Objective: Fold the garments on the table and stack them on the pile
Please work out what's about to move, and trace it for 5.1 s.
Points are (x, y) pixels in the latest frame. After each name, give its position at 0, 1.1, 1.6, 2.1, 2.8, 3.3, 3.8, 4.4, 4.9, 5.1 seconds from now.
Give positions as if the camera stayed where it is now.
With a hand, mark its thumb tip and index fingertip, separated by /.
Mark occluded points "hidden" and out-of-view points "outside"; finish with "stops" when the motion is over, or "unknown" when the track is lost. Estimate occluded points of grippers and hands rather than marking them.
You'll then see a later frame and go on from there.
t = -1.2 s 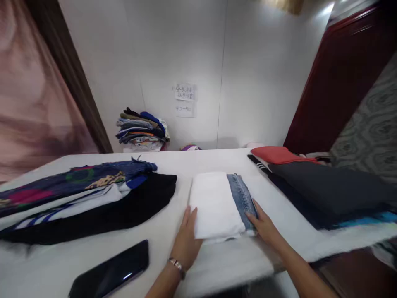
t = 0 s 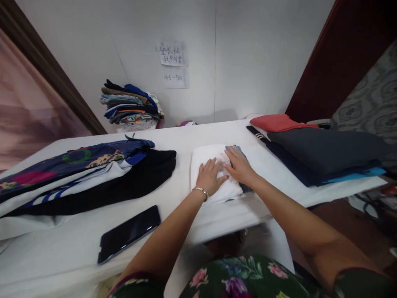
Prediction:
right hand: (225, 163)/(224, 150) (247, 168)/(253, 175) (247, 163)/(251, 169) (247, 156)/(247, 165) unknown

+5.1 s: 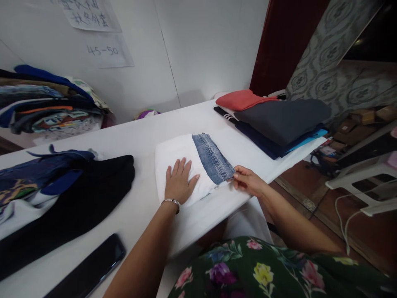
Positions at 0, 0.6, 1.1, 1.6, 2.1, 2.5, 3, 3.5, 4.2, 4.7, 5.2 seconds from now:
right hand: (233, 175)/(235, 176) (229, 173)/(237, 176) (217, 156)/(217, 154) (220, 159)/(222, 163) (214, 157)/(213, 161) (208, 152)/(203, 141) (185, 153)/(187, 143) (186, 151)/(187, 143) (211, 154)/(215, 145) unknown

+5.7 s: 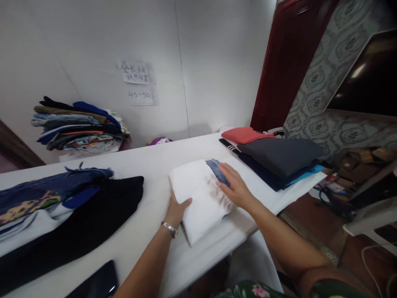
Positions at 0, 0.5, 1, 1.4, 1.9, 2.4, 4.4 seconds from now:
white garment with denim hem: (202, 196) (203, 194) (202, 196) (204, 197) (208, 197) (210, 197) (196, 185)
right hand: (219, 183)/(217, 167) (207, 198)/(205, 183) (193, 170)/(195, 161) (195, 172)/(197, 166) (194, 161)/(196, 163) (193, 164)/(200, 167) (218, 171)/(219, 166)

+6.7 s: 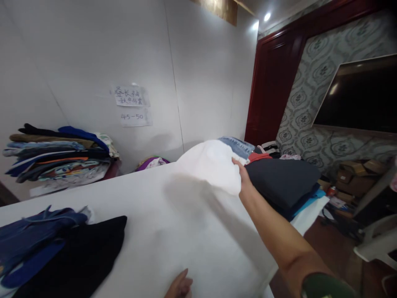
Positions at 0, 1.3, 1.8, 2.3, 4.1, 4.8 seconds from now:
white garment with denim hem: (214, 164) hidden (242, 151) (248, 155) stops
navy patterned denim shirt: (28, 238) (28, 238) (28, 238) (28, 238) outside outside

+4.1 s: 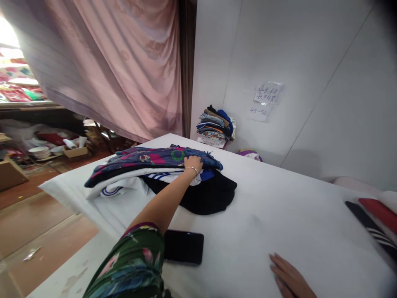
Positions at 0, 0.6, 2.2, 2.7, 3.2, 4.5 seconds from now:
navy patterned denim shirt: (158, 159) (162, 152) (297, 244) (338, 272) (308, 262) (275, 254)
left hand: (202, 162)/(201, 161) (229, 125)/(225, 129) (239, 186)/(235, 184) (260, 240)/(238, 240) (278, 196)/(269, 197) (250, 214)/(249, 212)

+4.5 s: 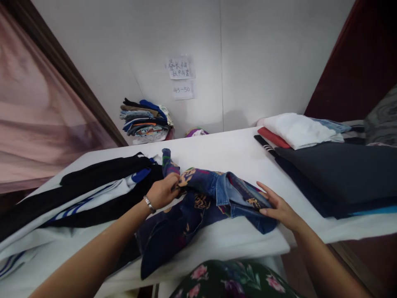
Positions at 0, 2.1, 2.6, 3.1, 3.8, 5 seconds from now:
navy patterned denim shirt: (202, 203) hidden hidden (223, 188) (225, 191) hidden

